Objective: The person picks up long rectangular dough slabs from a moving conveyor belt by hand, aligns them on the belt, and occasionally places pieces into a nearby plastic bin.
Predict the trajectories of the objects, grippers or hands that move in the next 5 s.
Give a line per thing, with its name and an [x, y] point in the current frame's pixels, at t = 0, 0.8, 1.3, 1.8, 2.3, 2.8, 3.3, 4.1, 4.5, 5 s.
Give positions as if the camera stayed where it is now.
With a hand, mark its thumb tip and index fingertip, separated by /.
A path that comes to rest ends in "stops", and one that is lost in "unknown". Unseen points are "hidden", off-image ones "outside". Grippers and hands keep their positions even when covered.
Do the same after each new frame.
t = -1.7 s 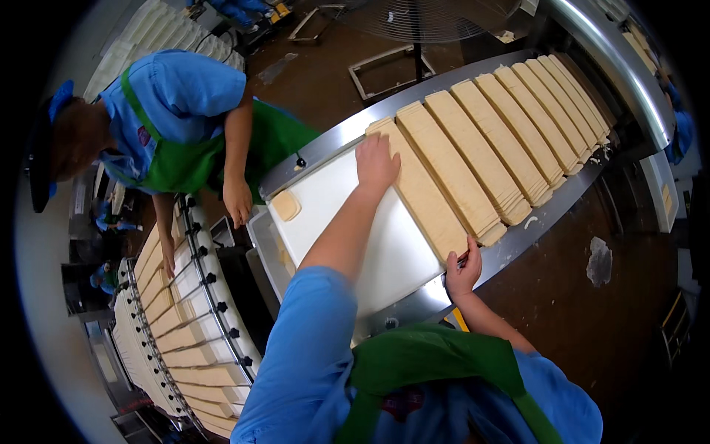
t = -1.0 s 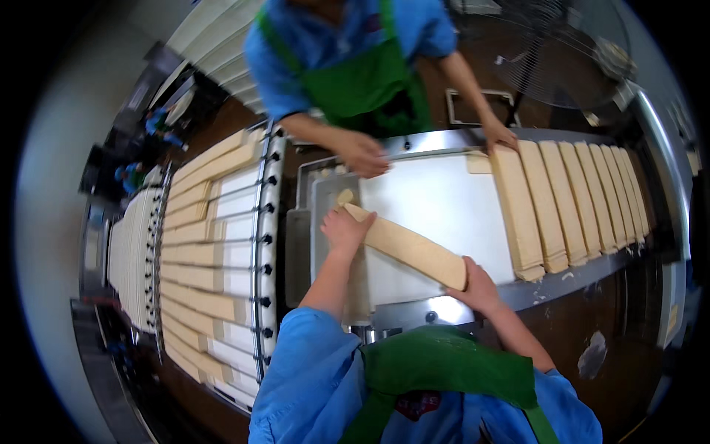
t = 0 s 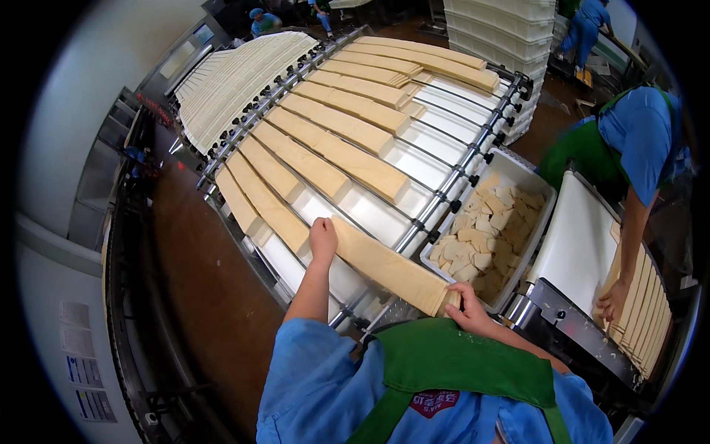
long dough slab: [388, 266] [305, 201] stops
long dough slab: [632, 305] [632, 305] [632, 305] [632, 305] [632, 305] [632, 305] [632, 305] [632, 305] [632, 305] [598, 283]
small dough offcut: [449, 300] [433, 275] hidden hidden hidden hidden hidden hidden hidden hidden
left hand: [327, 217]/[328, 223] [347, 273]/[344, 269] [374, 295]/[370, 285] [366, 287]/[361, 292] [353, 279]/[349, 281] [193, 153]/[162, 148] [201, 147]/[179, 145] [506, 290]/[504, 287] [575, 299]/[574, 298] [622, 248]/[627, 235]
right hand: [446, 306]/[448, 286] [442, 262]/[436, 265] [513, 294]/[514, 289] [502, 302]/[505, 300] [500, 300]/[504, 301] [507, 299]/[508, 298] [510, 295]/[512, 296] [575, 324]/[581, 321] [597, 323]/[601, 327] [590, 321]/[600, 325]

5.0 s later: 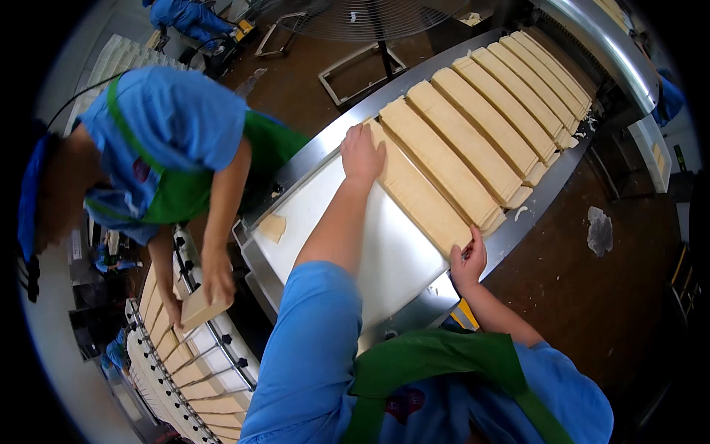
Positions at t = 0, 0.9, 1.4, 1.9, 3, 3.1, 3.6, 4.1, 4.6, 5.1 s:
long dough slab: [419, 194] [330, 314] [289, 432] outside outside stops
long dough slab: [466, 144] [466, 144] [466, 144] [466, 144] [466, 144] [466, 144] [466, 144] [466, 144] [419, 180] [409, 207]
small dough offcut: hidden hidden [320, 396] [347, 442] outside [324, 424] hidden hidden hidden hidden
left hand: [384, 144]/[370, 126] [301, 308]/[284, 311] [264, 435]/[266, 433] outside outside outside/[297, 443] [305, 407]/[306, 403] [346, 343]/[348, 338] [383, 169]/[375, 152] [372, 163]/[340, 152]
right hand: [456, 246]/[473, 225] [399, 293]/[385, 260] [323, 403]/[305, 388] [349, 443]/[332, 438] [315, 441]/[319, 440] [321, 421]/[323, 419] [394, 333]/[390, 331] [472, 216]/[487, 206] [462, 234]/[479, 216] [452, 244]/[461, 227]

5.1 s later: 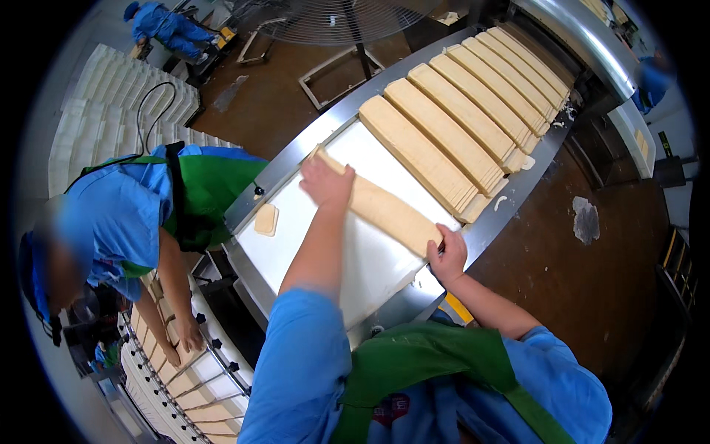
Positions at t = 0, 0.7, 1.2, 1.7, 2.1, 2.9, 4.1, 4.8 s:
long dough slab: [383, 209] [302, 329] [239, 373] [217, 394] [212, 397] stops
long dough slab: [445, 135] [445, 135] [445, 135] [445, 135] [445, 135] [445, 135] [403, 189] [320, 301]
small dough offcut: hidden hidden [254, 361] [235, 374] [252, 358] hidden hidden hidden
left hand: [346, 168]/[314, 158] [271, 324]/[257, 331] [215, 381]/[219, 380] [239, 395]/[231, 393] [263, 406]/[257, 403] [319, 349]/[318, 343] [372, 149]/[337, 134] [291, 312]/[273, 316]
right hand: [429, 243]/[437, 226] [371, 298]/[352, 264] [256, 364]/[242, 351] [238, 384]/[234, 372] [254, 363]/[251, 355] [464, 222]/[475, 213] [447, 226]/[453, 210] [380, 273]/[362, 246]

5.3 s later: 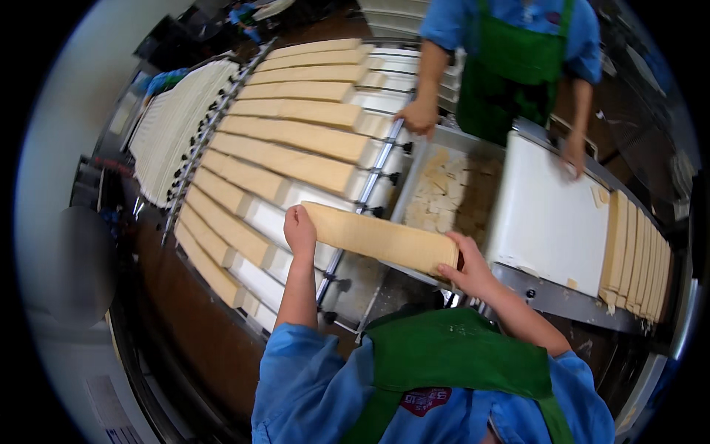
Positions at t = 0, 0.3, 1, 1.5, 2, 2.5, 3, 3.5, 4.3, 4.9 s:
long dough slab: [379, 239] [319, 252] [262, 219] stops
long dough slab: [614, 244] [614, 244] [614, 244] [614, 244] [614, 244] [614, 244] [600, 240] [555, 223] [396, 253] [286, 309]
small stack of dough offcuts: hidden [375, 283] [361, 256] hidden hidden hidden hidden hidden hidden hidden
left hand: [304, 206]/[303, 207] [275, 219]/[274, 217] [293, 244]/[291, 240] [355, 227]/[357, 223] [461, 227]/[463, 224] [547, 229]/[547, 227] [602, 207]/[604, 183] [532, 179]/[516, 153] [322, 213]/[309, 214] [248, 269]/[248, 269]
right hand: [440, 270]/[449, 234] [375, 287]/[370, 257] [363, 252]/[354, 230] [488, 268]/[488, 260] [585, 297]/[589, 300] [582, 283]/[590, 287] [577, 286]/[588, 287] [550, 274]/[559, 263] [464, 271]/[464, 246] [341, 344]/[336, 330]

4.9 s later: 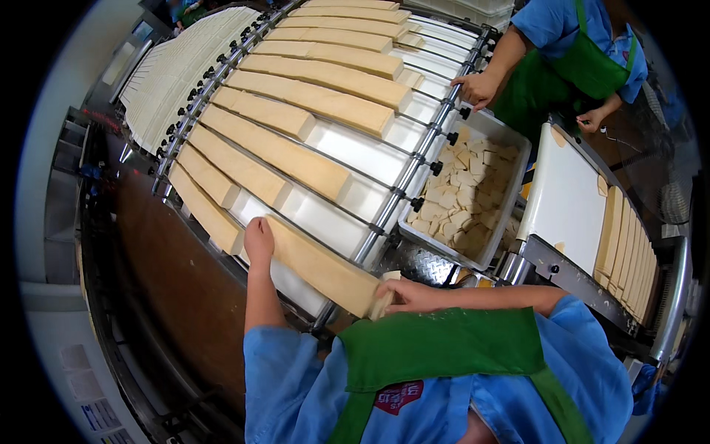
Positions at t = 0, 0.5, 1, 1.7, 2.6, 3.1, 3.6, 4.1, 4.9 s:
long dough slab: [322, 266] [270, 222] [270, 222] [270, 222] hidden hidden hidden hidden hidden
long dough slab: [609, 233] [609, 233] [609, 233] [609, 233] [591, 232] [567, 211] [537, 207] [404, 175] [368, 148]
small dough offcut: [384, 297] [327, 261] [481, 227] hidden hidden hidden hidden hidden hidden
left hand: [263, 219]/[262, 220] [285, 224]/[279, 217] [347, 205]/[349, 200] [533, 203]/[533, 198] [602, 201]/[603, 178] [554, 170]/[538, 142] [510, 167]/[489, 154] [320, 140]/[322, 140] [355, 152]/[352, 149]
right hand: [384, 308]/[377, 293] [330, 266]/[324, 260] [487, 242]/[486, 231] [590, 275]/[591, 278] [579, 270]/[589, 272] [570, 258]/[579, 247] [558, 249]/[574, 224] [463, 207]/[468, 184] [378, 173]/[376, 170]

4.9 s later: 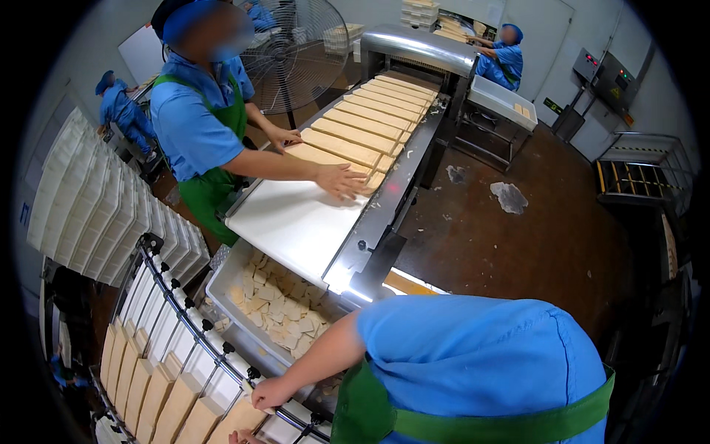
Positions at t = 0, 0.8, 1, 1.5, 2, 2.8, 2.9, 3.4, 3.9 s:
long dough slab: [342, 149] [342, 149] [342, 149] [337, 162] [340, 168] [316, 221] [320, 225] [296, 286] [315, 421]
left hand: [243, 432]/[241, 432] [259, 343]/[254, 341] [270, 304]/[266, 302] [309, 211]/[307, 209] [312, 148]/[296, 141] [273, 240]/[252, 248] [283, 247]/[265, 257] [250, 336]/[237, 358] outside
right hand: [263, 410]/[261, 408] [347, 258]/[342, 259] [375, 207]/[373, 204] [373, 184]/[379, 173] [376, 190]/[381, 178] [360, 212]/[345, 193] [362, 212]/[344, 192] [341, 258]/[315, 237] [343, 370]/[317, 364]

